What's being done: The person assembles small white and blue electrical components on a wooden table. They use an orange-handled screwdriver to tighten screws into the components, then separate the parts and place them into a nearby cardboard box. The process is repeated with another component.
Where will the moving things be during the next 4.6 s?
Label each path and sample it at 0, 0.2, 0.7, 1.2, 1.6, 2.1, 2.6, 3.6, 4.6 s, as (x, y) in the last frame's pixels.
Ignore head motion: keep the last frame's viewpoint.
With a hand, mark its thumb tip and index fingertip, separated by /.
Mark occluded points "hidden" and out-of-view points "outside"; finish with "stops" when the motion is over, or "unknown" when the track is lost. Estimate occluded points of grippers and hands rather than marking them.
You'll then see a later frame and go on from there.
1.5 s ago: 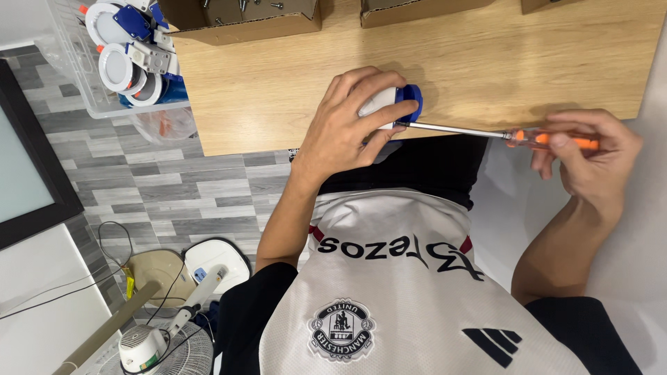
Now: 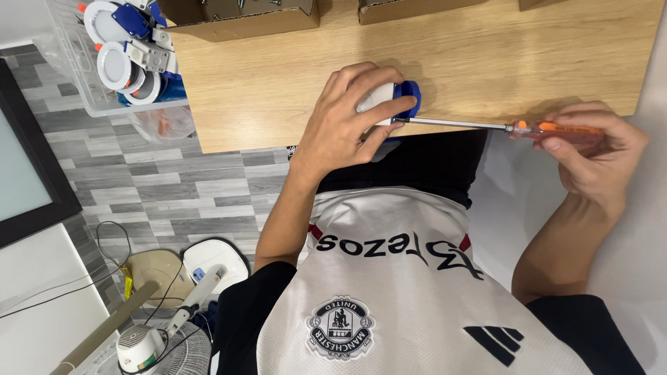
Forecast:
orange-handled screwdriver: (511, 128) (508, 129) (507, 129) (509, 132) (520, 130) (525, 129) (511, 133) (510, 128) (541, 122)
left hand: (398, 117)/(413, 102) (397, 117)/(413, 102) (396, 116)/(413, 103) (395, 121)/(411, 102) (394, 117)/(413, 101) (397, 121)/(413, 103) (390, 125)/(412, 107) (392, 118)/(415, 103) (285, 3)/(279, 6)
right hand: (542, 141)/(560, 120) (548, 136)/(548, 109) (546, 137)/(551, 114) (540, 151)/(560, 119) (558, 136)/(561, 119) (569, 130)/(566, 116) (561, 127)/(548, 117) (567, 134)/(556, 114) (600, 133)/(594, 122)

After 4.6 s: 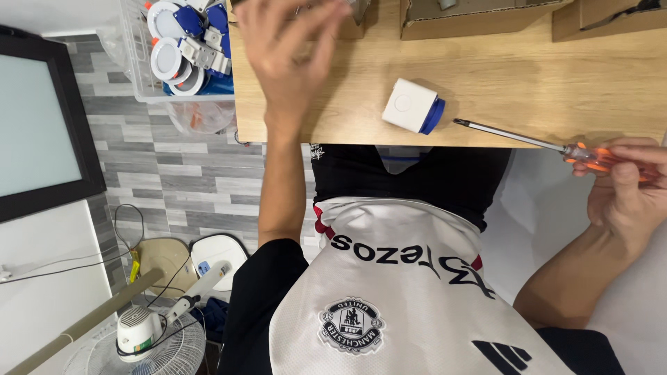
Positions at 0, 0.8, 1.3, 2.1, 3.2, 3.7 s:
orange-handled screwdriver: (565, 150) (566, 143) (546, 154) (533, 155) (521, 159) (526, 153)
left hand: (344, 11)/(339, 13) (438, 138)/(425, 92) (438, 144)/(416, 117) (428, 130)/(431, 117) (421, 128)/(434, 116) (420, 128)/(434, 116)
right hand: (624, 165)/(619, 155) (627, 162)/(624, 150) (609, 167)/(606, 155) (597, 155)/(577, 154) (576, 156)/(564, 147) (554, 173)/(571, 153)

